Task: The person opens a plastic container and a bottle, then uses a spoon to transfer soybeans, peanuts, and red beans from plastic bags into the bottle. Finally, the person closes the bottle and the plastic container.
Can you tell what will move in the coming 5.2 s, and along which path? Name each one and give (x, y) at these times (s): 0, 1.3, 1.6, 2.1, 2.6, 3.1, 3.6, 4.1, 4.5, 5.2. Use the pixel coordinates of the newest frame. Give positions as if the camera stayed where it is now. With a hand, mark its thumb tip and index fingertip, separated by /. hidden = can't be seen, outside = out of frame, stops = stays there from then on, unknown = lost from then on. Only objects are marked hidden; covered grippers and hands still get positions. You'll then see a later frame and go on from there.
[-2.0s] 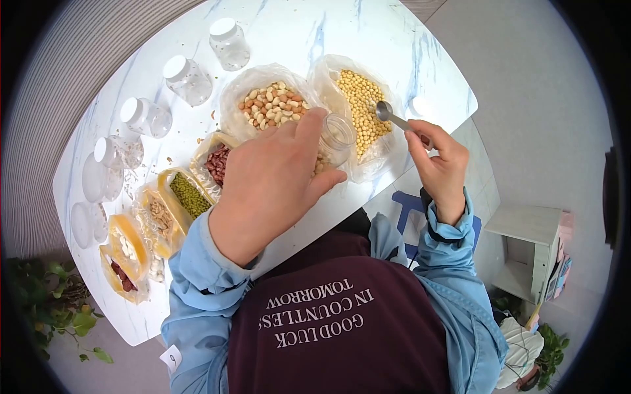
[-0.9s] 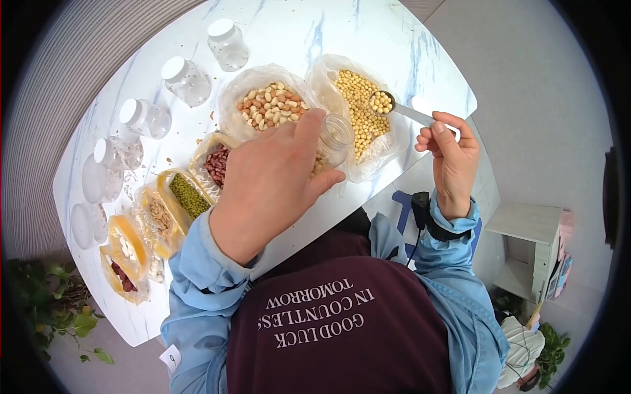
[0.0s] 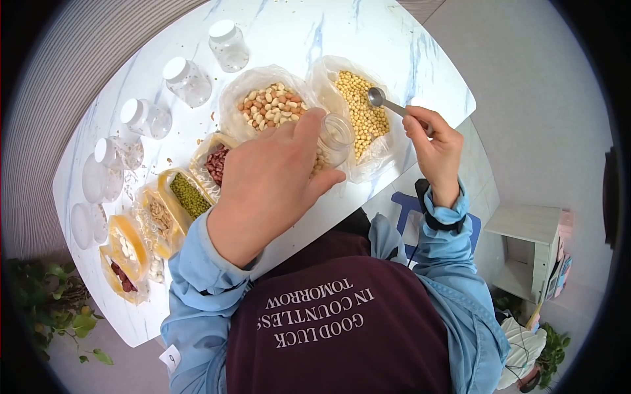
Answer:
metal measuring spoon: (391, 106) (394, 114) (371, 139) (381, 99) (374, 104) (395, 102) (387, 131) (387, 104) (385, 105) (390, 109)
right hand: (407, 119)/(408, 111) (430, 127)/(422, 112) (411, 165)/(410, 148) (401, 113)/(396, 102) (393, 109)/(385, 102) (425, 110)/(414, 103) (423, 149)/(415, 132) (413, 126)/(408, 112) (401, 118)/(397, 107) (417, 113)/(407, 107)

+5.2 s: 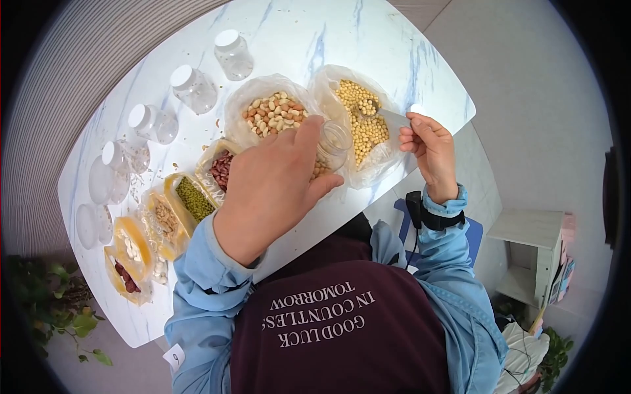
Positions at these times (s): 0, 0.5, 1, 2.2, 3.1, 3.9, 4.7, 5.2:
metal measuring spoon: (389, 116) (387, 128) (388, 123) (397, 120) (384, 114) (378, 116) (380, 141) (388, 112)
right hand: (416, 120)/(405, 115) (426, 140)/(412, 126) (417, 153)/(413, 139) (426, 129)/(418, 122) (412, 138)/(408, 125) (400, 117)/(394, 112) (413, 161)/(408, 143) (413, 132)/(412, 119)

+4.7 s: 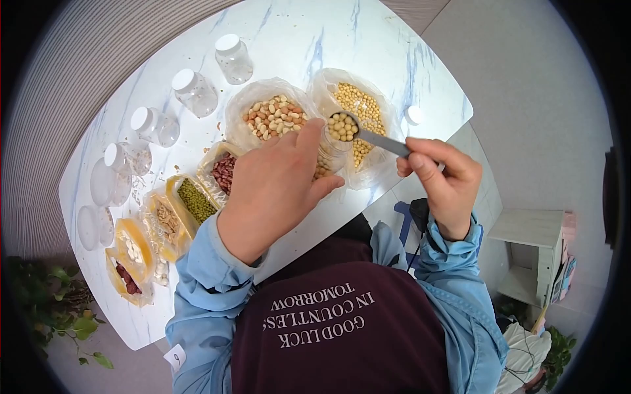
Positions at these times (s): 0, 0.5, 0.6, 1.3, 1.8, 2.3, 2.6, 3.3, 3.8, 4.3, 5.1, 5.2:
metal measuring spoon: (378, 141) (385, 113) (383, 114) (374, 122) (379, 113) (391, 134) (364, 155) (384, 151) (373, 128) (395, 119) (385, 137) (389, 123)
right hand: (410, 160)/(405, 142) (411, 133)/(409, 119) (405, 126)/(403, 114) (383, 128)/(381, 122) (393, 120)/(390, 116) (416, 159)/(415, 149) (396, 188)/(391, 173) (393, 145)/(398, 144) (386, 138)/(386, 131) (417, 139)/(416, 127) (411, 171)/(409, 157) (411, 152)/(408, 139)

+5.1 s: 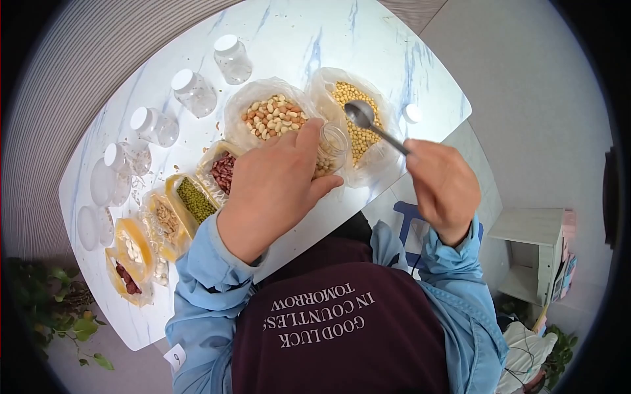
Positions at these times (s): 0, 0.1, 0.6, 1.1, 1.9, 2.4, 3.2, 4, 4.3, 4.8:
metal measuring spoon: (383, 134) (386, 121) (372, 120) (385, 116) (369, 150) (366, 109) (390, 109) (383, 142) (395, 132) (378, 101)
small clear plastic bottle: (324, 152) (325, 152) (325, 152) (325, 152) (327, 151) (309, 116) (327, 135) (331, 142) stops
left hand: (337, 181)/(315, 123) (337, 182)/(316, 123) (336, 183)/(316, 124) (335, 182)/(315, 123) (336, 181)/(314, 124) (331, 158)/(296, 71) (334, 168)/(324, 94) (343, 171)/(326, 105) stops
right hand: (408, 168)/(406, 154) (408, 150)/(405, 136) (388, 133)/(385, 124) (399, 128)/(398, 117) (404, 176)/(398, 163) (383, 123)/(378, 114) (408, 122)/(404, 112) (419, 171)/(413, 157) (431, 158)/(433, 140) (391, 114)/(388, 103)

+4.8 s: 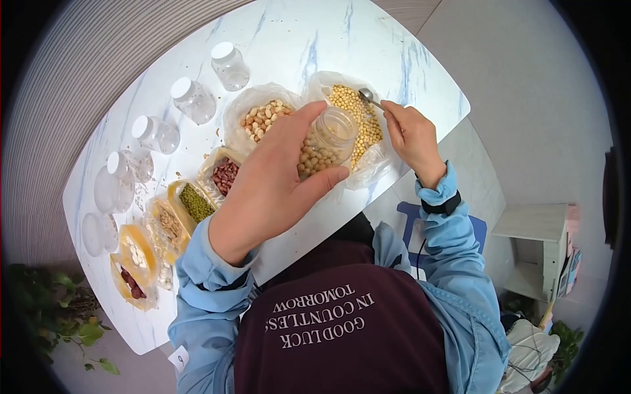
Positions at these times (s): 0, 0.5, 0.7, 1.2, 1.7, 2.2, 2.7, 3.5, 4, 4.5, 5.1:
metal measuring spoon: (375, 102) (370, 108) (383, 103) (393, 119) (383, 105) (372, 102) (375, 111) (388, 107) (380, 136) (380, 112) (382, 107)
right hand: (388, 115)/(384, 105) (396, 110)/(383, 104) (412, 108)/(397, 101) (444, 130)/(422, 116) (417, 132)/(409, 114) (393, 117)/(385, 107) (396, 118)/(388, 110) (422, 113)/(407, 105) (427, 159)/(415, 139) (400, 123)/(394, 112) (399, 117)/(393, 110)

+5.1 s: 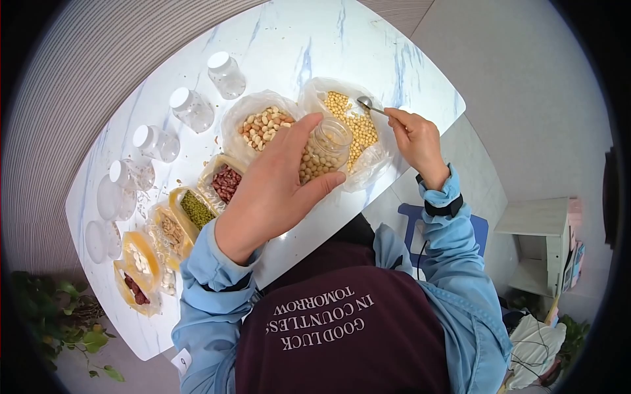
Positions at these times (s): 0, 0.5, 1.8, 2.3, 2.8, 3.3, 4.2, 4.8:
metal measuring spoon: (376, 109) (370, 125) (376, 132) (354, 103) (376, 113) (386, 120) (373, 118) (376, 118)
right hand: (393, 119)/(387, 112) (392, 125)/(383, 122) (421, 154)/(409, 137) (375, 113)/(369, 105) (406, 110)/(392, 106) (434, 127)/(415, 114) (389, 123)/(384, 115) (404, 115)/(391, 112)

